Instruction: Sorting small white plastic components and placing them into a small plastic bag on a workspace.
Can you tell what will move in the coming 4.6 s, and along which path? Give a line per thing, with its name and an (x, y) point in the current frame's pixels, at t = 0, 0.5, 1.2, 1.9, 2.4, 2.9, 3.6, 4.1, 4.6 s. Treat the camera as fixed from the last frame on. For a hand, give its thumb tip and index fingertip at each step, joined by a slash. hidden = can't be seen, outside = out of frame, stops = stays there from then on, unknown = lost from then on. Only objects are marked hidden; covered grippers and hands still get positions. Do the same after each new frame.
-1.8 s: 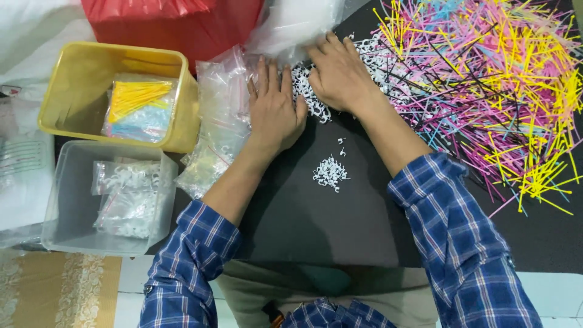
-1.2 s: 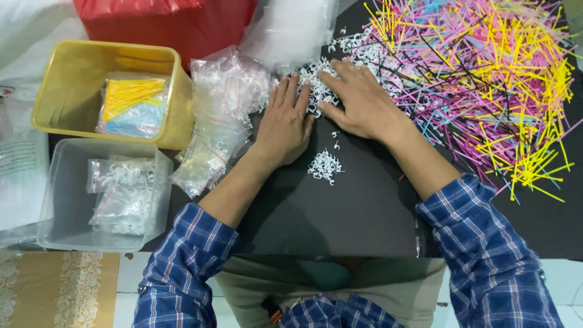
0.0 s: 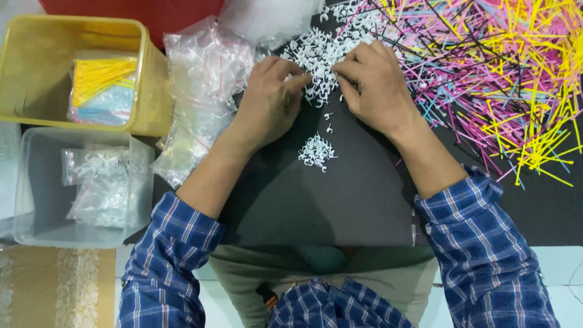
left hand: (296, 88)/(311, 79) (302, 92)/(315, 86) (298, 101)/(318, 91) (304, 102)/(322, 98) (300, 104)/(323, 94) (297, 104)/(314, 95) (258, 91)/(276, 83) (269, 109)/(269, 100) (281, 102)/(285, 91)
right hand: (335, 75)/(333, 69) (341, 82)/(337, 76) (344, 92)/(347, 82) (347, 90)/(336, 79) (347, 92)/(334, 81) (336, 113)/(324, 104) (328, 119)/(303, 98) (335, 106)/(314, 88) (358, 78)/(351, 69)

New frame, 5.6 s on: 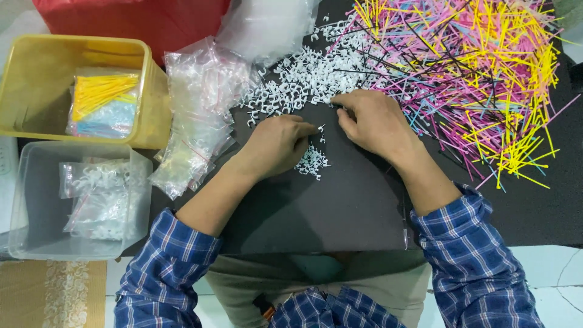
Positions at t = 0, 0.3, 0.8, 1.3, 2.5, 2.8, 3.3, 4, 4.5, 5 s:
left hand: (302, 138)/(315, 130) (306, 123)/(325, 104) (301, 117)/(321, 97) (302, 114)/(316, 101) (298, 103)/(296, 108) (307, 114)/(312, 111) (310, 119)/(324, 109) (302, 109)/(322, 95) (300, 110)/(310, 108) (313, 110)/(308, 111)
right hand: (341, 110)/(333, 99) (342, 110)/(335, 99) (335, 111)/(330, 105) (333, 114)/(325, 103) (334, 117)/(328, 112) (343, 104)/(339, 98) (350, 94)/(340, 83) (353, 99)/(348, 81) (358, 102)/(353, 100) (346, 107)/(340, 99)

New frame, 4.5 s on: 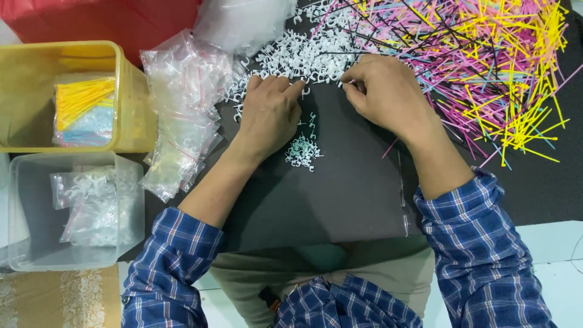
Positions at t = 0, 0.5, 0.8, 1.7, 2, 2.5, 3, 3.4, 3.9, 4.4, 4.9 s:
small clear plastic bag: hidden hidden hidden hidden hidden hidden hidden (172, 174) (259, 119) (300, 109) (294, 112)
left hand: (287, 99)/(297, 95) (300, 98)/(295, 99) (294, 100)/(299, 101) (306, 176)/(299, 127) (303, 165)/(299, 137) (306, 156)/(303, 143) (193, 173)/(157, 156) (177, 166)/(172, 156) (256, 127)/(261, 121) (312, 128)/(302, 72) (308, 128)/(303, 84)
right hand: (347, 85)/(343, 83) (335, 91)/(328, 83) (341, 92)/(335, 86) (319, 168)/(311, 124) (316, 175)/(310, 132) (311, 168)/(308, 145) (286, 141)/(279, 137) (278, 152)/(271, 151) (289, 113)/(286, 114) (309, 95)/(311, 101) (297, 108)/(304, 111)

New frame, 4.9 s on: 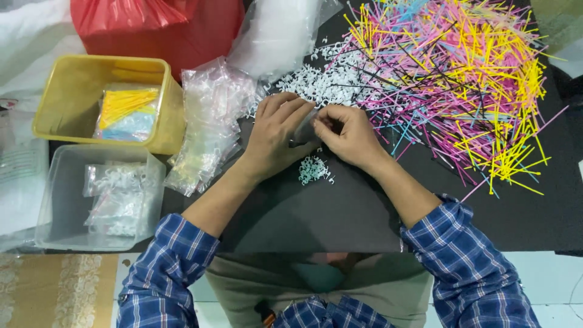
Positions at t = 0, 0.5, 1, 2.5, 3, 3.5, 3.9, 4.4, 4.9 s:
small clear plastic bag: (306, 128) (304, 128) (303, 131) (289, 120) (294, 124) (298, 130) (300, 135) (300, 136) (295, 128)
left hand: (317, 143)/(316, 105) (319, 142)/(312, 105) (317, 142)/(312, 108) (303, 134)/(296, 100) (306, 137)/(301, 105) (309, 141)/(306, 110) (314, 149)/(310, 119) (312, 149)/(308, 118) (305, 141)/(301, 110)
right hand: (309, 124)/(315, 128) (316, 114)/(313, 125) (318, 121)/(318, 126) (312, 183)/(303, 165) (318, 163)/(318, 173) (324, 133)/(316, 127) (306, 126)/(300, 120) (311, 127)/(298, 123) (306, 172)/(318, 133)

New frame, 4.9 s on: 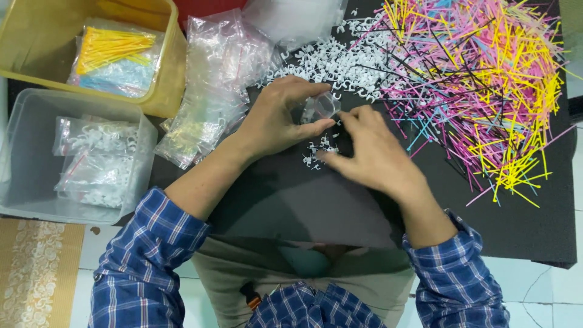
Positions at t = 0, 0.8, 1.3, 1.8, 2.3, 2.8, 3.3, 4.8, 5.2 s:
small clear plastic bag: (318, 108) (317, 108) (317, 111) (321, 121) (322, 123) (314, 103) (319, 105) (324, 122) (322, 125)
small bunch of white plastic clips: (321, 152) (318, 147) (333, 157) (333, 157) (333, 157) (320, 153) (345, 154) stops
left hand: (327, 124)/(328, 89) (328, 124)/(328, 88) (326, 130)/(329, 95) (334, 140)/(337, 104) (336, 142)/(339, 106) (330, 118)/(328, 81) (330, 119)/(329, 82) (335, 140)/(339, 104) (339, 141)/(343, 106)
right hand: (324, 159)/(339, 118) (329, 161)/(322, 162) (341, 141)/(334, 137) (343, 118)/(337, 110) (346, 115)/(336, 107) (311, 153)/(313, 141) (339, 183)/(337, 129) (353, 126)/(351, 114) (345, 124)/(340, 116)

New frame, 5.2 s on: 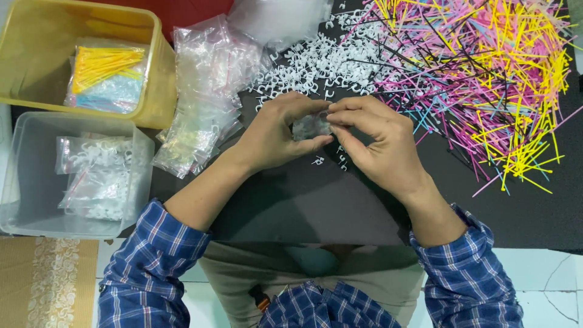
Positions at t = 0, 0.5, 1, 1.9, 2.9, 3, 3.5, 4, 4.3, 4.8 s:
small clear plastic bag: (312, 126) (315, 121) (293, 113) (295, 130) (302, 128) (305, 130) stops
small bunch of white plastic clips: (338, 159) (338, 159) (328, 154) (338, 151) (335, 153) (335, 154) (335, 154) (335, 146) (341, 158) (332, 152)
left hand: (330, 141)/(331, 105) (326, 139)/(327, 104) (313, 119)/(317, 92) (298, 151)/(300, 114) (311, 151)/(316, 112) (315, 153)/(320, 114) (319, 145)/(322, 106) stops
right hand: (333, 124)/(326, 116) (348, 109)/(349, 92) (317, 150)/(310, 131) (329, 146)/(325, 139) (338, 138)/(337, 138) (340, 130)/(341, 126) (355, 132)/(352, 121) (334, 146)/(333, 143) (350, 170)/(332, 147) (336, 152)/(331, 148)

